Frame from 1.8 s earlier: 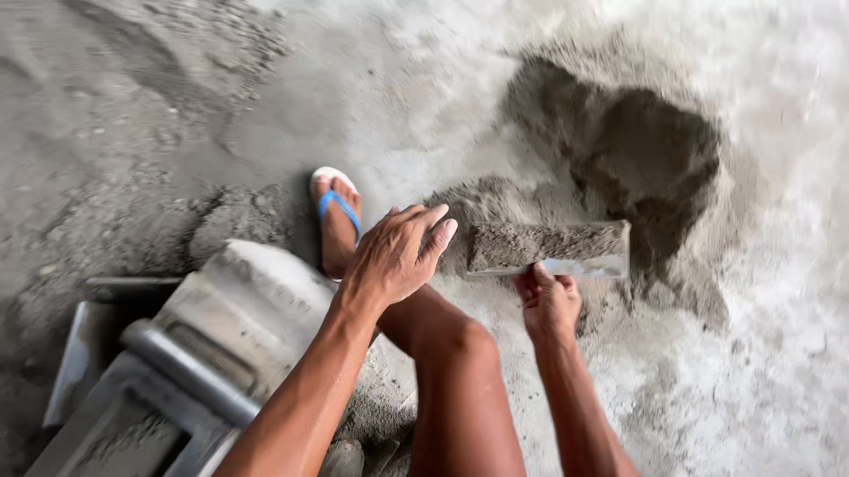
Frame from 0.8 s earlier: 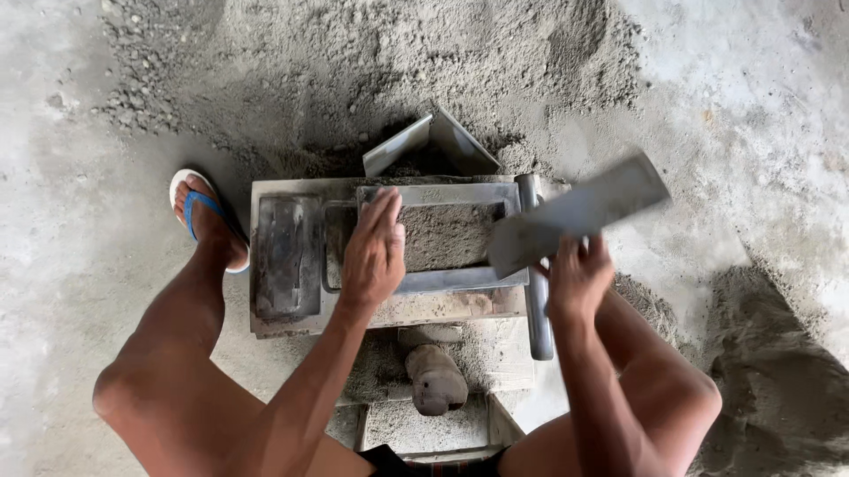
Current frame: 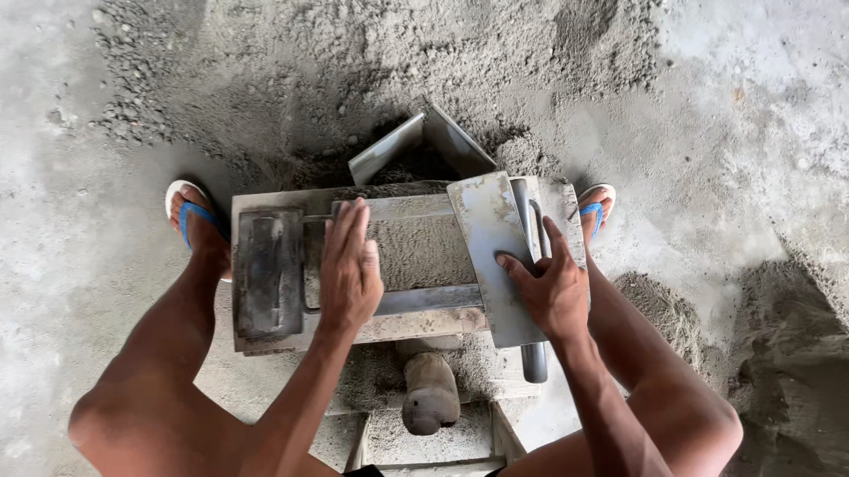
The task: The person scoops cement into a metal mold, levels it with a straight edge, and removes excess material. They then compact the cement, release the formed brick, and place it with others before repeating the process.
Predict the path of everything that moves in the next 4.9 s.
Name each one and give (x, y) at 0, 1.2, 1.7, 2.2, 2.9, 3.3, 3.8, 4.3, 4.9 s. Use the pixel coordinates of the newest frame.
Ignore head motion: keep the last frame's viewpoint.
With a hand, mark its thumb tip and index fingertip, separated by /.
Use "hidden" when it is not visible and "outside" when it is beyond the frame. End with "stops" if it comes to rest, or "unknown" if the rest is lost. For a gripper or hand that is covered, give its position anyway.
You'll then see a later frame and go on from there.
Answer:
flat metal scraper plate: (499, 258) (776, 393) (634, 403) (793, 434) (485, 228) (446, 224) (438, 261) (474, 266) (494, 224)
left hand: (373, 250)/(370, 215) (809, 369)/(827, 333) (818, 396)/(798, 376) (736, 318)/(741, 285) (347, 262)/(338, 222) (337, 262)/(329, 222) (212, 275)/(203, 229) (349, 258)/(345, 219) (359, 256)/(357, 216)
right hand: (505, 262)/(549, 226) (785, 415)/(795, 412) (654, 413)/(656, 417) (832, 452)/(821, 425) (499, 241)/(508, 215) (473, 242)/(474, 225) (436, 262)/(456, 247) (479, 274)/(515, 239) (506, 233)/(522, 220)

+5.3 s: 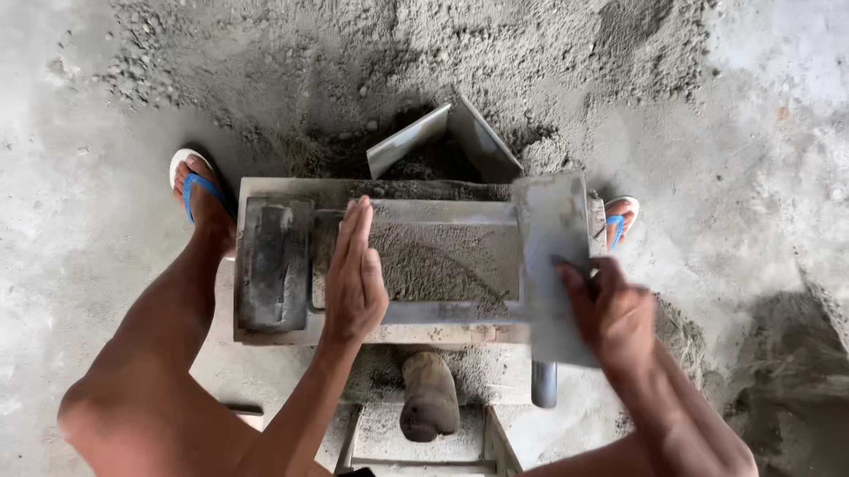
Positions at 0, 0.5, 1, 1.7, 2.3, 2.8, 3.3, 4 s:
flat metal scraper plate: (554, 269) (367, 306) (625, 309) (800, 426) (760, 444) stops
steel pipe: (544, 378) (544, 378) (544, 378) (544, 378) (544, 378) (544, 378) (572, 316) (597, 320)
dark metal press lid: (276, 264) (276, 264) (276, 264) (276, 264) (276, 264) (278, 259) (418, 258) (459, 266)
left hand: (371, 260)/(372, 219) (290, 257)/(297, 202) (493, 275)/(507, 229) (839, 379)/(808, 370) (438, 264)/(454, 243) (298, 251)/(248, 254) (436, 295)/(412, 251) (487, 303)/(470, 262)
right hand: (549, 281)/(577, 274) (380, 310)/(414, 279) (615, 308)/(668, 279) (794, 422)/(817, 410) (494, 277)/(470, 253) (403, 301)/(396, 285) (586, 319)/(566, 321) (595, 310)/(582, 302)

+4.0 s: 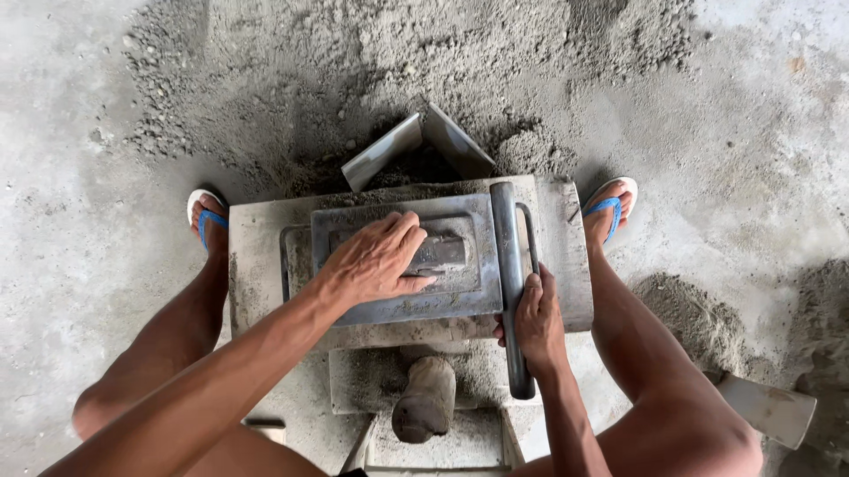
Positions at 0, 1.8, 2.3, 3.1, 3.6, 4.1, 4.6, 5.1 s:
steel pipe: (512, 291) (421, 290) (423, 292) (424, 284) (428, 293) (578, 279) (545, 246) (550, 259)
rectangular metal brick mold with handles: (407, 258) (407, 258) (407, 258) (407, 258) (407, 258) (417, 265) (415, 250) (425, 401)
dark metal press lid: (409, 258) (388, 257) (387, 269) (383, 261) (385, 260) (393, 256) (393, 256) (416, 407)
left hand: (431, 289)/(413, 253) (374, 314)/(352, 242) (374, 316)/(353, 243) (375, 313)/(355, 242) (377, 317)/(356, 242) (289, 226)/(285, 227) (295, 224)/(296, 243) (341, 308)/(335, 302)
right hand: (536, 285)/(535, 280) (415, 315)/(393, 291) (390, 281)/(394, 298) (393, 317)/(408, 311) (410, 299)/(414, 332) (555, 255)/(572, 266) (535, 228)/(554, 201) (550, 410)/(537, 409)

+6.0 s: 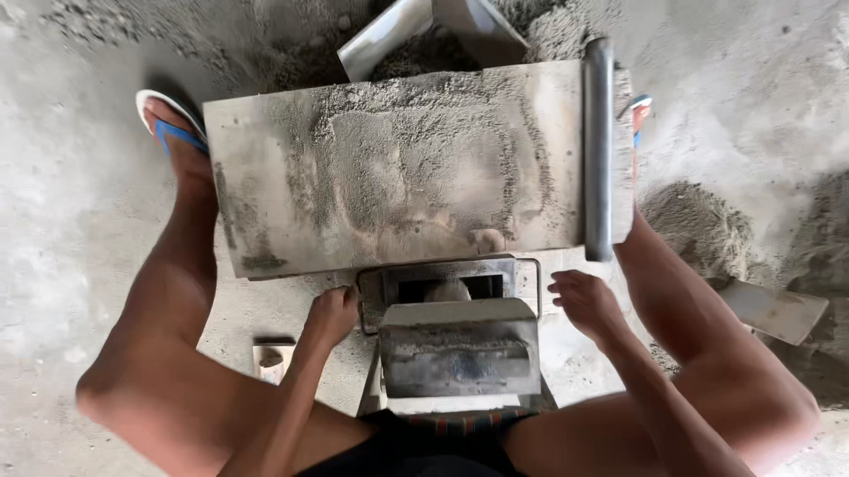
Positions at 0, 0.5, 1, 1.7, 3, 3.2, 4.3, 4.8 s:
rectangular metal brick mold with handles: (448, 289) (432, 304) stops
dark metal press lid: (459, 359) (453, 354) (420, 317) (246, 192) (234, 170) stops
gray cement brick: (458, 315) (458, 315) (458, 315) (458, 315) (264, 213) hidden hidden outside
left hand: (364, 300)/(358, 317) (500, 425)/(478, 357) (459, 364)/(433, 306) (268, 188)/(215, 188) outside/(139, 203) unknown
right hand: (565, 293)/(559, 284) (547, 415)/(558, 369) (509, 357)/(509, 308) (298, 171)/(279, 144) (474, 2)/(416, 72) unknown

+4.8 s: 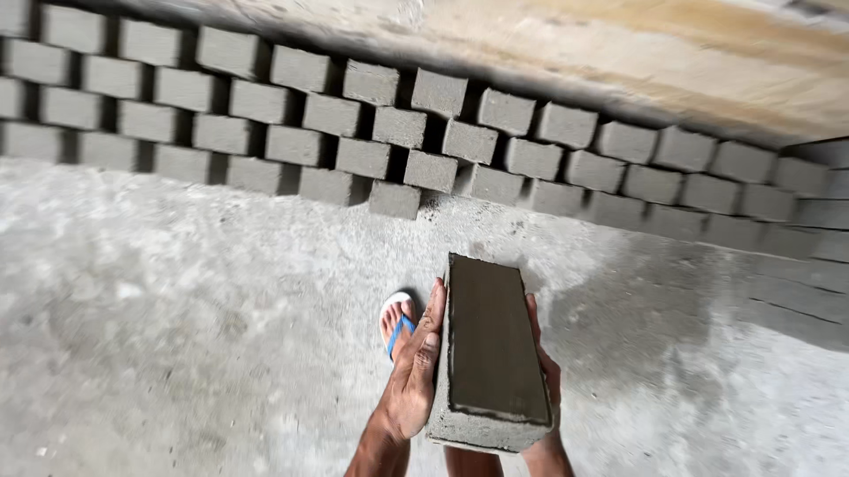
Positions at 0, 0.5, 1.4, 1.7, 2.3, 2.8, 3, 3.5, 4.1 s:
gray cement brick: (491, 351) (467, 224) (468, 218) (467, 223) (469, 219) (469, 219) (469, 219) hidden hidden
black rectangular base plate: (471, 447) (461, 261) (463, 246) (462, 251) (486, 290) (562, 362) (616, 462) outside outside
left hand: (432, 341)/(445, 292) (439, 221)/(441, 208) (438, 210)/(446, 210) (435, 235)/(432, 222) (470, 286)/(468, 269) (554, 342)/(571, 323) (632, 403)/(633, 377) outside outside
right hand: (532, 351)/(530, 307) (486, 227)/(478, 220) (495, 211)/(475, 218) (480, 235)/(466, 233) (527, 263)/(525, 253) (632, 336)/(610, 329) outside/(685, 456) outside outside

